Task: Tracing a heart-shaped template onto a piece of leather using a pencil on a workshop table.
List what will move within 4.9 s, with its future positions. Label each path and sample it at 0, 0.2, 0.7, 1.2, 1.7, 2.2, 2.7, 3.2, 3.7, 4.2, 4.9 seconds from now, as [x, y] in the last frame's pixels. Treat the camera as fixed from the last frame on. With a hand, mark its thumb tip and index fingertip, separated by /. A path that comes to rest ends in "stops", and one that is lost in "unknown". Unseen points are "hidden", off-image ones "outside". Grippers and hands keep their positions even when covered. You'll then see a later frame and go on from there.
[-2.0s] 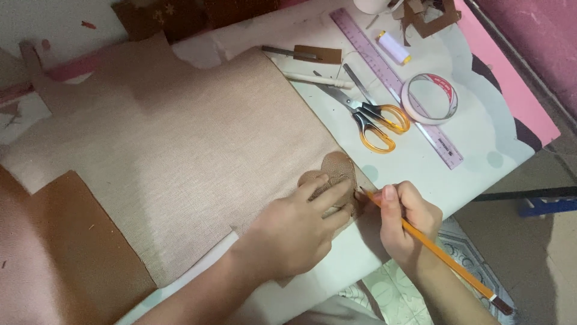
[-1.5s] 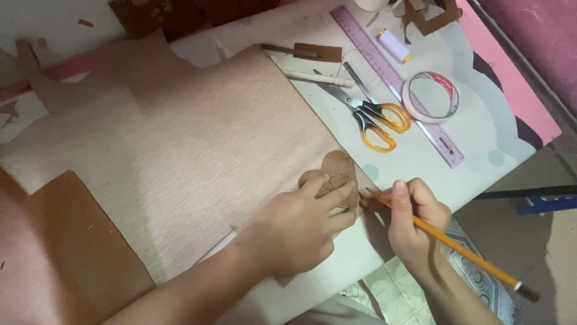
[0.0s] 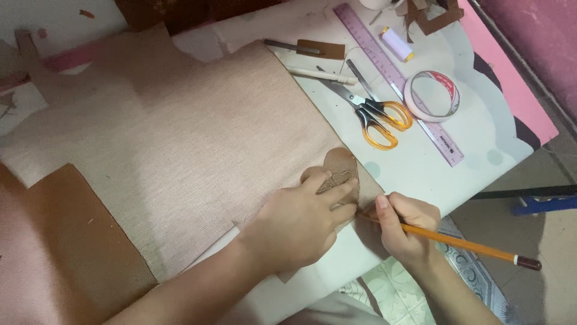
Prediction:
orange pencil: [448, 240] [449, 231] [441, 245] [442, 262] [430, 262] [437, 258] [440, 254] [451, 247] [445, 234] [437, 200] [426, 202]
left hand: [337, 229]/[346, 209] [337, 229]/[349, 209] [342, 216]/[350, 208] [335, 214]/[348, 208] [336, 211]/[345, 209] [335, 210]/[344, 209] [338, 212]/[346, 209] [339, 224]/[352, 207] [336, 241]/[355, 215] [332, 239]/[341, 223] [330, 240]/[339, 223]
right hand: [382, 197]/[395, 229] [391, 185]/[390, 213] [393, 189]/[384, 207] [388, 204]/[383, 229] [376, 204]/[382, 237] [379, 203]/[385, 236] [380, 203]/[376, 229] [400, 193]/[384, 205] [391, 181]/[379, 200] [364, 180]/[376, 211] [355, 180]/[380, 207]

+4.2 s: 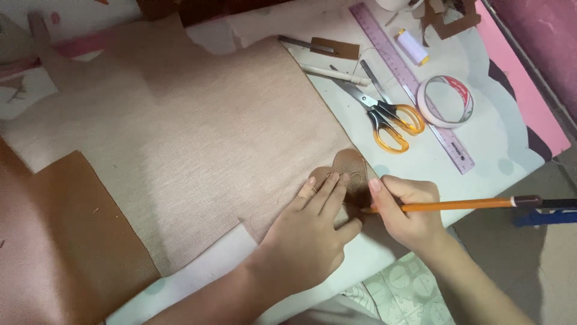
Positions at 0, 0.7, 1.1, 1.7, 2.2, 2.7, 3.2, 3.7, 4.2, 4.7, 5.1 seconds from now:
orange pencil: [449, 206] [439, 207] [431, 201] [431, 198] [438, 194] [427, 200] [441, 201] [444, 172] [393, 146] [377, 155] [380, 159]
left hand: [339, 241]/[349, 225] [337, 241]/[346, 224] [335, 240]/[347, 222] [336, 242]/[352, 220] [346, 244]/[349, 223] [345, 245]/[344, 232] [346, 245]/[345, 228] [367, 252]/[362, 214] [373, 262]/[358, 223] [369, 263]/[356, 226] [367, 263]/[357, 228]
right hand: [375, 182]/[385, 214] [366, 182]/[390, 210] [359, 179]/[383, 205] [358, 177]/[381, 202] [367, 174]/[376, 204] [352, 179]/[374, 205] [364, 180]/[391, 205] [381, 157]/[376, 191] [326, 166]/[353, 185] [316, 177]/[350, 189] [315, 180]/[336, 197]

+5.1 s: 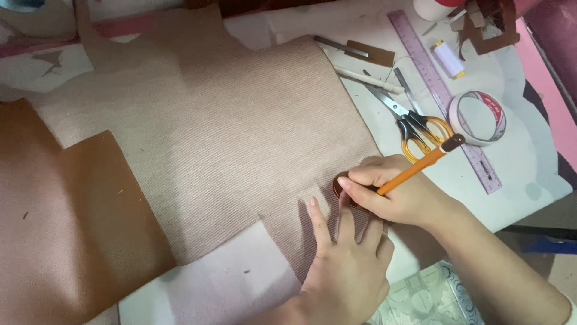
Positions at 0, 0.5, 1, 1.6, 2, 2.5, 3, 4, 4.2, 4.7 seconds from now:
orange pencil: [413, 170] [422, 174] [435, 130] [367, 159] [361, 162] [378, 152] [388, 155] [385, 144] [389, 146] [386, 139]
left hand: [384, 274]/[376, 237] [385, 273]/[379, 234] [385, 266]/[380, 228] [383, 262]/[381, 228] [383, 262]/[381, 228] [382, 264]/[379, 231] [383, 264]/[380, 230] [381, 271]/[383, 234] [381, 271]/[385, 234] [385, 260]/[386, 233]
right hand: [343, 184]/[361, 203] [343, 184]/[351, 205] [366, 143]/[374, 178] [320, 183]/[359, 189] [319, 185]/[361, 186] [323, 177]/[359, 185] [325, 174]/[356, 188] [324, 165]/[355, 185] [325, 161]/[353, 183] [322, 154]/[353, 177]

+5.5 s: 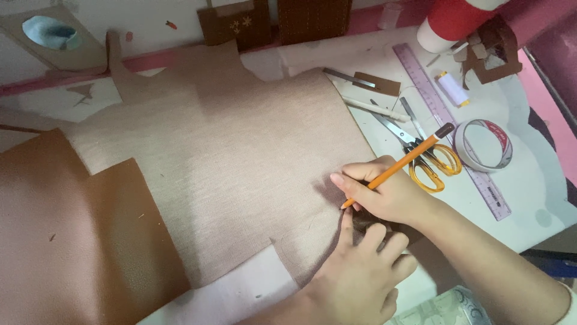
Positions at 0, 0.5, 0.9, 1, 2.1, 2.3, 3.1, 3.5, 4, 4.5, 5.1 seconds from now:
orange pencil: [397, 166] [390, 165] [371, 154] [375, 151] [401, 151] [418, 153] [422, 173] [422, 167] [435, 165] stops
right hand: [334, 177]/[364, 200] [329, 184]/[365, 201] [321, 178]/[358, 190] [324, 174]/[359, 188] [340, 166]/[372, 186] [353, 161]/[368, 189] [352, 173]/[375, 196] [355, 167]/[379, 194] [368, 160]/[379, 191] [366, 167]/[386, 196] [373, 163]/[390, 194]

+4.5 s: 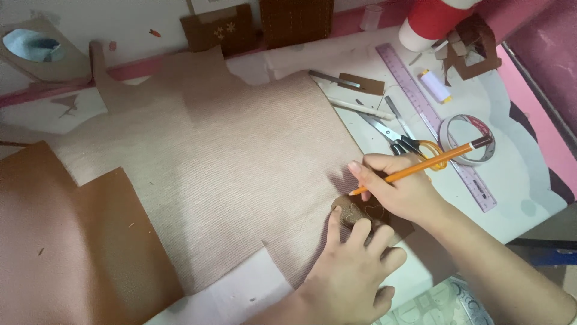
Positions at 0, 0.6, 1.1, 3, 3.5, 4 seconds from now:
orange pencil: [420, 167] [421, 164] [449, 231] [462, 53] [463, 44] [465, 35]
brown leather heart template: [361, 209] [361, 209] [361, 209] [360, 38] hidden hidden
left hand: [391, 290]/[384, 258] [390, 291]/[385, 256] [382, 271]/[375, 253] [289, 237]/[298, 242] [285, 230]/[296, 239] [286, 233]/[299, 234]
right hand: [352, 165]/[373, 193] [359, 161]/[377, 191] [377, 203]/[390, 190] [385, 29]/[406, 27] outside outside

